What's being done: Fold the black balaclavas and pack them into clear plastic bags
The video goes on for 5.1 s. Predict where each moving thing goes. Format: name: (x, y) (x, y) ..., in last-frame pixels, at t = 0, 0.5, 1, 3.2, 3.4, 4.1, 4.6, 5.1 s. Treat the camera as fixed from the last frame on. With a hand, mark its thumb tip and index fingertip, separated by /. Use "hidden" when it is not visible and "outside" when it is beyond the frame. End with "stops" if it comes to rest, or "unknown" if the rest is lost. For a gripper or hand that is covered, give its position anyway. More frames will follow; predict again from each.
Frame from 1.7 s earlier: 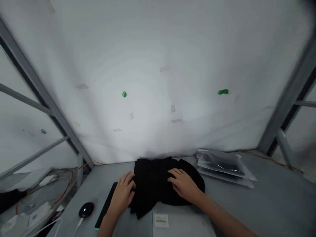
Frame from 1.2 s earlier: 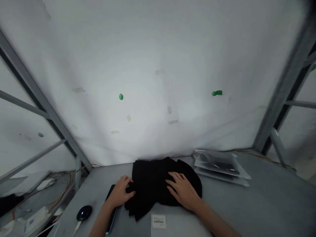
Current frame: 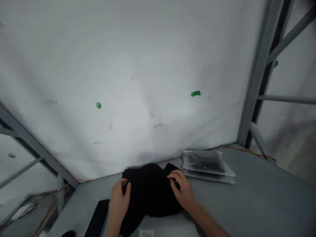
black balaclava: (154, 191) (155, 191) (164, 189) (163, 192) (167, 197) (160, 202) (154, 205) (148, 198)
clear plastic bag: (168, 228) (168, 228) (168, 228) hidden (139, 199) (145, 186) (151, 182) (149, 182)
left hand: (133, 184)/(131, 181) (137, 189)/(135, 193) (157, 180)/(154, 183) unknown
right hand: (172, 180)/(167, 180) (174, 179)/(168, 179) (171, 178)/(170, 176) (174, 201)/(163, 189) (174, 196)/(163, 184) unknown

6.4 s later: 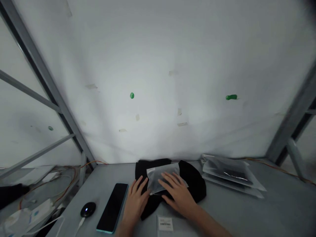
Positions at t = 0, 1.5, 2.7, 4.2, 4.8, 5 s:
black balaclava: (164, 181) (225, 164) hidden hidden hidden hidden
black balaclava: (156, 165) (156, 165) (163, 191) (170, 189) (177, 188) (177, 189)
clear plastic bag: (165, 178) (224, 161) stops
left hand: (146, 193)/(151, 190) (137, 206)/(142, 206) (135, 177)/(139, 175) (149, 177)/(150, 165) (158, 183)/(153, 175) (156, 198)/(149, 187)
right hand: (165, 194)/(159, 180) (212, 187)/(206, 177) (168, 170)/(165, 170) (181, 179)/(185, 163) (187, 176)/(189, 162) (188, 176)/(190, 162)

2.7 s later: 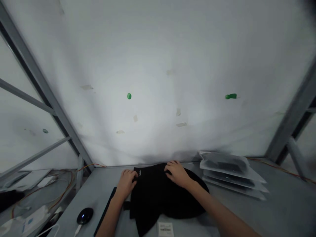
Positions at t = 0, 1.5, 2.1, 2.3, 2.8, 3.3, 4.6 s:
black balaclava: (163, 194) (171, 193) (179, 191) (179, 192) (178, 193) (196, 192) (198, 193)
left hand: (134, 179)/(138, 177) (148, 180)/(149, 167) (158, 186)/(153, 177) (156, 201)/(149, 190) (154, 204)/(151, 191) (179, 181)/(173, 168) (182, 196)/(166, 175)
right hand: (167, 172)/(165, 172) (182, 181)/(185, 165) (188, 178)/(190, 164) (189, 178)/(191, 163) (195, 175)/(195, 163) (206, 171)/(206, 159) (196, 188)/(187, 184)

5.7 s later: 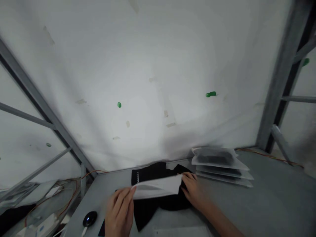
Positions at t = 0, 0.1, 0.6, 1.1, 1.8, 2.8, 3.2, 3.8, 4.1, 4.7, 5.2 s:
black balaclava: (173, 197) (180, 187) (197, 166) (155, 213) (160, 199) (156, 193) (152, 192) (153, 191) (153, 190) (216, 152) hidden
black balaclava: (153, 184) (153, 184) (153, 184) (153, 184) (153, 184) (153, 184) (153, 184) (153, 184) (153, 184) (152, 193) (154, 197)
clear plastic bag: (157, 187) (158, 173) (160, 182) (164, 184) (159, 183) (155, 189) (156, 187) (156, 189) (154, 189) (221, 148) (221, 148)
left hand: (131, 199)/(137, 189) (140, 191)/(146, 182) (148, 197)/(153, 190) (152, 198)/(158, 188) (151, 210)/(161, 189) (142, 210)/(145, 203) (140, 211)/(144, 208) (132, 208)/(136, 211) (141, 209)/(143, 204) (133, 205)/(137, 203) (132, 197)/(134, 197)
right hand: (184, 186)/(177, 178) (188, 180)/(184, 172) (193, 180)/(194, 172) (161, 233)/(157, 231) (162, 200)/(156, 193) (164, 193)/(162, 187) (151, 206)/(149, 199) (172, 188)/(169, 187) (164, 190)/(155, 185) (194, 197)/(187, 187) (183, 191)/(189, 198)

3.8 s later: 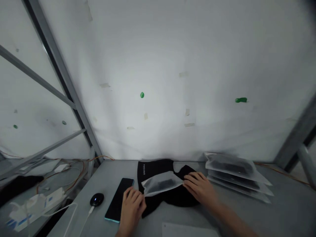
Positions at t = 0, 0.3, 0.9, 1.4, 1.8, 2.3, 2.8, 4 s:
black balaclava: (164, 184) (164, 183) (237, 157) hidden hidden hidden hidden hidden
black balaclava: (168, 184) (168, 184) (170, 184) (170, 189) (171, 189) (169, 191) (174, 191) (186, 185)
clear plastic bag: (162, 183) (161, 183) (237, 155) stops
left hand: (140, 196)/(144, 199) (149, 199)/(152, 195) (142, 193)/(144, 193) (141, 186)/(141, 186) (143, 187)/(144, 176) (137, 184)/(143, 183) (142, 188)/(141, 184) (156, 185)/(153, 189)
right hand: (182, 185)/(179, 184) (173, 186)/(165, 179) (205, 198)/(198, 186) (193, 190)/(198, 198) (185, 179)/(182, 175) (180, 182)/(175, 181) (178, 190)/(174, 184) (193, 187)/(189, 186)

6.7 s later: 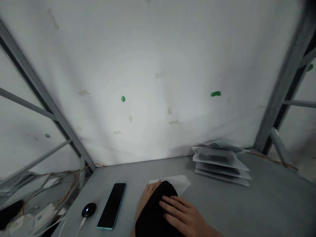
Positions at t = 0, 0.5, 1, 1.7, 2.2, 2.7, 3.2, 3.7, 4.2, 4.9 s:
black balaclava: (157, 213) (165, 192) (165, 190) (162, 184) (160, 186) (159, 179) stops
clear plastic bag: (173, 184) (167, 176) (167, 175) (160, 176) (158, 177) (157, 174) (160, 175) (160, 176) (162, 174) (159, 176)
left hand: (153, 195)/(160, 183) (151, 200)/(159, 187) (148, 192)/(154, 185) (149, 193)/(154, 195) (145, 192)/(147, 184) (148, 190)/(153, 183) (149, 191)/(154, 190) (149, 185)/(153, 188) (145, 191)/(149, 189) (144, 191)/(148, 192)
right hand: (173, 223)/(166, 215) (170, 192)/(159, 182) (175, 197)/(158, 186) (167, 193)/(153, 184) (173, 196)/(166, 181) (167, 184)/(164, 179) (171, 185)/(167, 181) (170, 181)/(168, 180) (155, 190)/(152, 185) (147, 191)/(148, 192)

